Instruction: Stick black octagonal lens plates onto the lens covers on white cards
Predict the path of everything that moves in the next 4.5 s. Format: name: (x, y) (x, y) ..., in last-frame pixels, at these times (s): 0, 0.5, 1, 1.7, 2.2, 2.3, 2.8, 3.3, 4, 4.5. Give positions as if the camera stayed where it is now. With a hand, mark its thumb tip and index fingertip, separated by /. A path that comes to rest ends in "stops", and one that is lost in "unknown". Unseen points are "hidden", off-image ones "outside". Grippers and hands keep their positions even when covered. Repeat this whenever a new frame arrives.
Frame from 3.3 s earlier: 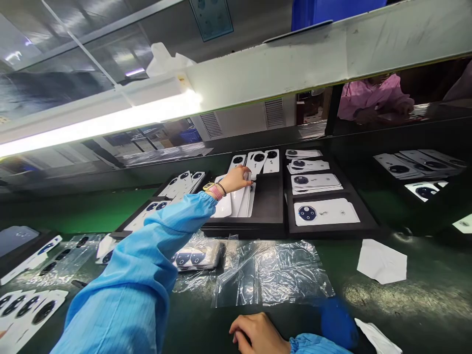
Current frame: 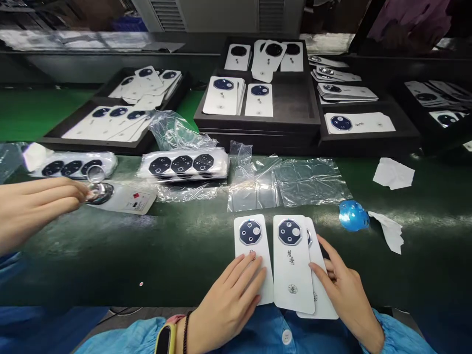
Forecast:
white card with blue lens cover: (294, 263) (289, 260) (286, 259) (281, 264) stops
white card with blue lens cover: (319, 270) (326, 260) (317, 257) stops
clear sheet of black octagonal lens plates: (182, 164) (182, 164) (182, 164) (182, 164) (184, 164) (184, 165) (189, 164) (295, 181) (328, 190) (333, 187)
left hand: (255, 292)/(267, 272) (286, 309)/(307, 292) (285, 305)/(307, 292) (257, 272)/(272, 256) (184, 169)/(196, 162) (186, 171)/(196, 163) (166, 157)/(185, 151) (304, 176)/(305, 162) (320, 202)/(322, 198) (329, 220)/(336, 221)
right hand: (309, 259)/(308, 233) (335, 253)/(335, 236) (326, 249)/(319, 237) (320, 237)/(311, 226) (301, 214)/(289, 207) (303, 215)/(292, 209) (303, 218)/(292, 214) (322, 193)/(307, 199) (365, 173)/(347, 191) (360, 172)/(350, 190)

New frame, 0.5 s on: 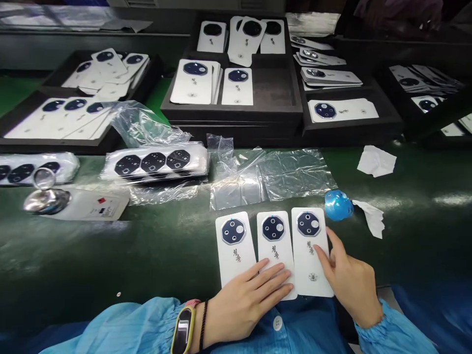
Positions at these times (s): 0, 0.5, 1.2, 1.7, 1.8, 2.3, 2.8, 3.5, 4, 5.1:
white card with blue lens cover: (277, 254) (273, 253) (269, 259) stops
clear sheet of black octagonal lens plates: (153, 162) (153, 162) (153, 162) (155, 163) (156, 163) (161, 162) (276, 175) (311, 182) (315, 179) (302, 172)
left hand: (272, 304)/(293, 285) (270, 300)/(292, 285) (236, 274)/(253, 256) (153, 168)/(168, 160) (155, 170)/(168, 161) (125, 156)/(151, 148) (281, 170)/(284, 154) (297, 197)/(301, 192) (306, 216)/(313, 216) (300, 203)/(308, 203)
right hand: (318, 245)/(320, 228) (310, 241)/(304, 230) (302, 231)/(295, 220) (281, 210)/(271, 203) (283, 211)/(274, 204) (285, 214)/(274, 209) (298, 188)/(286, 194) (344, 163)/(329, 182) (340, 162)/(332, 182) (305, 202)/(295, 183)

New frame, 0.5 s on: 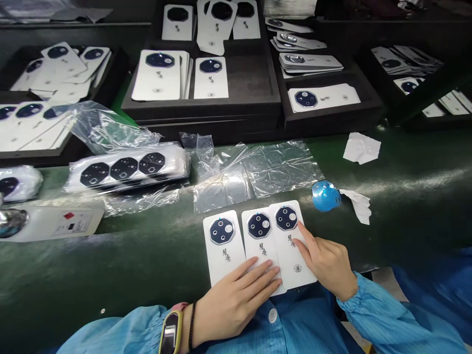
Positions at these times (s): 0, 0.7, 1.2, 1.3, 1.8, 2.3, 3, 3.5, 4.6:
clear sheet of black octagonal lens plates: (124, 168) (124, 168) (127, 169) (128, 170) (133, 168) (256, 172) (294, 176) (296, 173) (284, 166)
left hand: (261, 298)/(283, 281) (218, 280)/(236, 258) (120, 176)/(139, 165) (124, 178)/(139, 166) (82, 166)/(114, 154) (256, 167)/(260, 150) (273, 195)/(278, 189) (281, 215)/(290, 214) (278, 201)/(288, 199)
right hand: (297, 236)/(292, 225) (285, 228)/(281, 216) (261, 209)/(254, 202) (263, 210)/(257, 203) (267, 212)/(258, 208) (272, 186)/(265, 192) (322, 154)/(311, 175) (318, 154)/(314, 174) (282, 199)/(275, 179)

